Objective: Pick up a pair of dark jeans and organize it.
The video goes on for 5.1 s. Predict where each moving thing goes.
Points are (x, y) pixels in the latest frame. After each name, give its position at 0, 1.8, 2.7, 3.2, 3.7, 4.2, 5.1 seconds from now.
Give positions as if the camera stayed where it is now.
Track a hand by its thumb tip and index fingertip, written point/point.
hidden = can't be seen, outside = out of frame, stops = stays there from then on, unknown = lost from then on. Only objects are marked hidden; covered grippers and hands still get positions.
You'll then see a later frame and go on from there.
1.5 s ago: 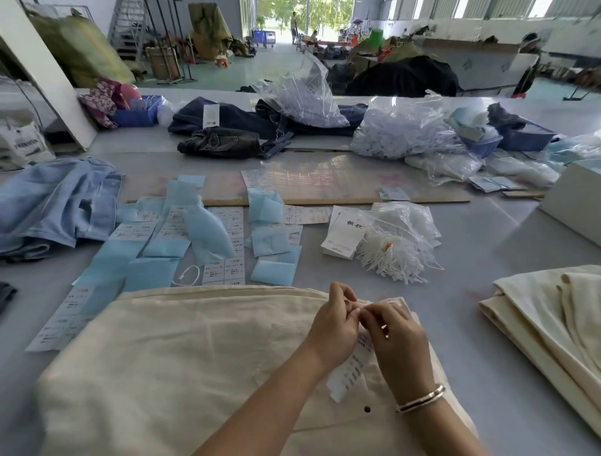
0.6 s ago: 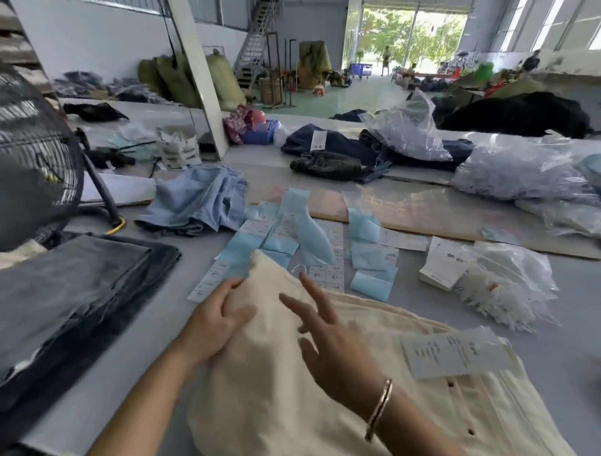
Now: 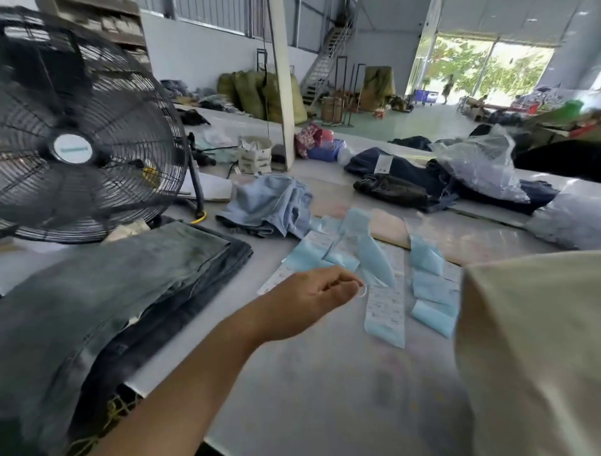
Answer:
dark gray faded jeans: (94, 301) hidden (470, 347) (409, 398) (400, 385) (394, 396) (387, 407)

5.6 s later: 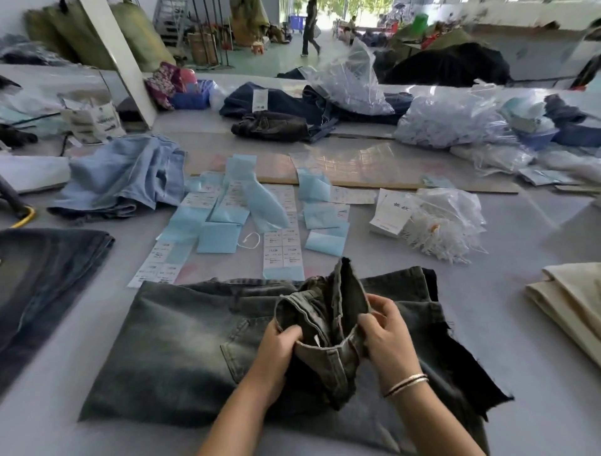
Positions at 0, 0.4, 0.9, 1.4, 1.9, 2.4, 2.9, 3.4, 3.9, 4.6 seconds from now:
dark gray faded jeans: (277, 357) (281, 357) (281, 353) (278, 354) (278, 354) (279, 353) (280, 352) (277, 354) (279, 345) (279, 333)
left hand: (306, 334)/(318, 324) (308, 339)/(321, 324) (330, 333)/(328, 308) (327, 338)/(328, 313) (325, 347)/(325, 311) (325, 340)/(323, 305) (327, 335)/(320, 302) (326, 331)/(323, 303) (344, 293)/(350, 295) (337, 288)/(343, 294)
right hand: (356, 315)/(357, 299) (369, 344)/(353, 338) (326, 322)/(342, 332) (322, 321)/(333, 330) (319, 317)/(329, 320) (348, 321)/(341, 322) (320, 334)/(317, 322) (334, 362)/(328, 312) (388, 239)/(387, 230) (393, 220)/(397, 229)

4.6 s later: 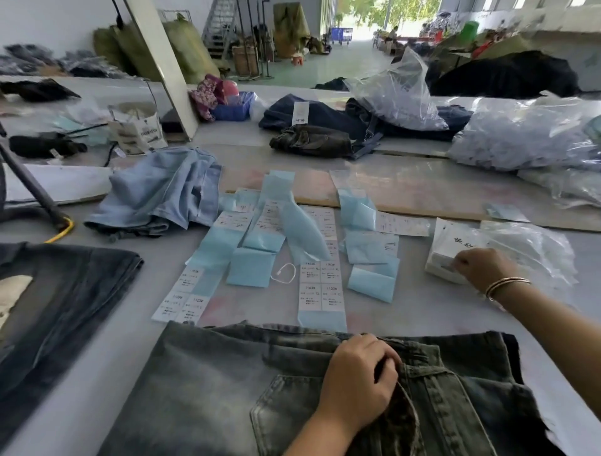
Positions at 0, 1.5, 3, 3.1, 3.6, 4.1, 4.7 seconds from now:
white hang tag with calligraphy: (451, 246) (302, 338) (314, 340) (315, 340) (317, 339) (318, 339) (300, 328)
small white label sticker: hidden hidden hidden hidden (332, 302) (335, 302) (411, 278)
left hand: (392, 355)/(399, 362) (300, 327)/(311, 323) (305, 340)/(314, 320) (305, 339)/(316, 320) (308, 341)/(314, 324) (308, 340)/(316, 323) (303, 321)/(305, 322)
right hand: (456, 261)/(462, 274) (324, 306)/(323, 301) (329, 306)/(325, 302) (326, 305)/(325, 304) (326, 307)/(317, 293) (330, 303)/(329, 305) (417, 274)/(417, 277)

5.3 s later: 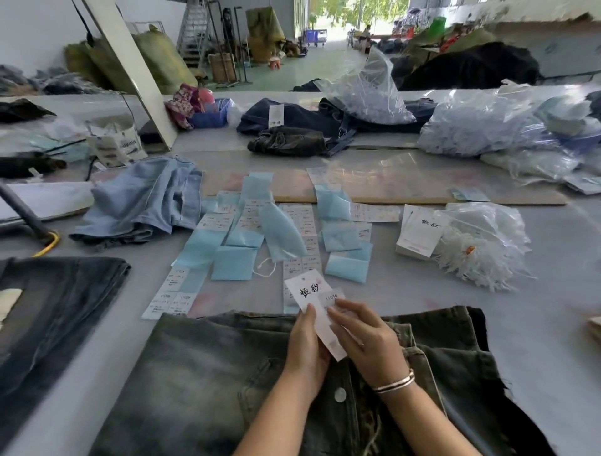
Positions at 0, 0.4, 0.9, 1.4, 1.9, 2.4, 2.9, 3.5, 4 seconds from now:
white hang tag with calligraphy: (319, 312) (328, 312) (334, 323) (386, 336) stops
small white label sticker: (332, 301) (330, 313) (336, 323) (389, 338) (387, 335) stops
bundle of white tag strings: (472, 256) (472, 256) (472, 256) (472, 256) (478, 255) (480, 248) (469, 256) (473, 246) (456, 275)
single white tag string: hidden hidden hidden (492, 283) (486, 233) (487, 197) (477, 230) (472, 222) (467, 224)
left hand: (312, 304)/(333, 298) (318, 303)/(338, 300) (327, 303)/(340, 305) (392, 315)/(376, 291) (383, 317)/(378, 298) stops
right hand: (333, 327)/(329, 308) (327, 328)/(323, 321) (344, 386)/(331, 372) (491, 286)/(497, 292) (498, 244)/(495, 254) (516, 175)/(505, 181) (469, 256)/(487, 263) (483, 219)/(480, 233) (478, 215)/(470, 227)

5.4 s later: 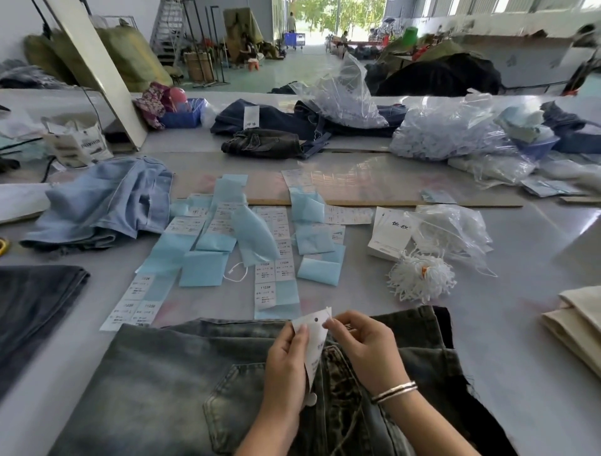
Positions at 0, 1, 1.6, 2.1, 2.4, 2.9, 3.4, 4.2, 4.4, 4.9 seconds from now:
white hang tag with calligraphy: (314, 343) (330, 352) (321, 350) (324, 350) (325, 350) (331, 353) (329, 345) (322, 361) (328, 362) (346, 366)
single white tag string: (331, 324) (339, 330) (341, 331) (341, 333) (341, 334) hidden hidden hidden hidden (376, 358)
left hand: (304, 326)/(320, 316) (332, 333)/(341, 330) (318, 326)/(338, 322) (320, 328)/(338, 322) (322, 332)/(340, 328) (331, 338)/(346, 333) (340, 340)/(351, 333) (317, 341)/(342, 336) (336, 346)/(342, 338) (354, 343)/(352, 345)
right hand: (324, 320)/(323, 332) (335, 333)/(329, 350) (340, 333)/(334, 342) (339, 334)/(339, 350) (340, 333)/(340, 349) (337, 340)/(338, 358) (336, 337)/(340, 350) (336, 344)/(336, 343) (336, 347)/(335, 343) (394, 342)/(384, 325)

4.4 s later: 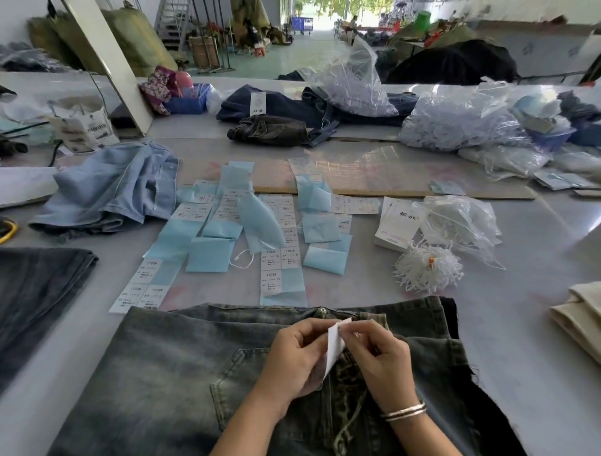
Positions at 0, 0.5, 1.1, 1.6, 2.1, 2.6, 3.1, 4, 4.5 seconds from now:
white hang tag with calligraphy: (333, 348) (352, 353) (364, 378) (364, 385) (348, 382) (362, 371) (369, 371) stops
small white label sticker: hidden hidden (352, 379) (363, 384) (358, 380) (364, 369) hidden hidden hidden
single white tag string: hidden (382, 346) (405, 342) (379, 334) (373, 329) (362, 314) (397, 321) (395, 334) (395, 334)
left hand: (342, 333)/(348, 326) (361, 330)/(359, 333) (391, 323)/(395, 316) (374, 317)/(374, 322) (365, 322)/(377, 325) (348, 297)/(355, 305) (387, 308)/(387, 300) (387, 327)/(378, 315) (386, 325)/(376, 315)
right hand: (341, 334)/(341, 330) (400, 331)/(391, 314) (410, 354)/(410, 365) (379, 339)/(380, 352) (370, 332)/(376, 343) (410, 336)/(405, 316) (407, 316)/(418, 291) (408, 334)/(418, 309) (403, 337)/(416, 313)

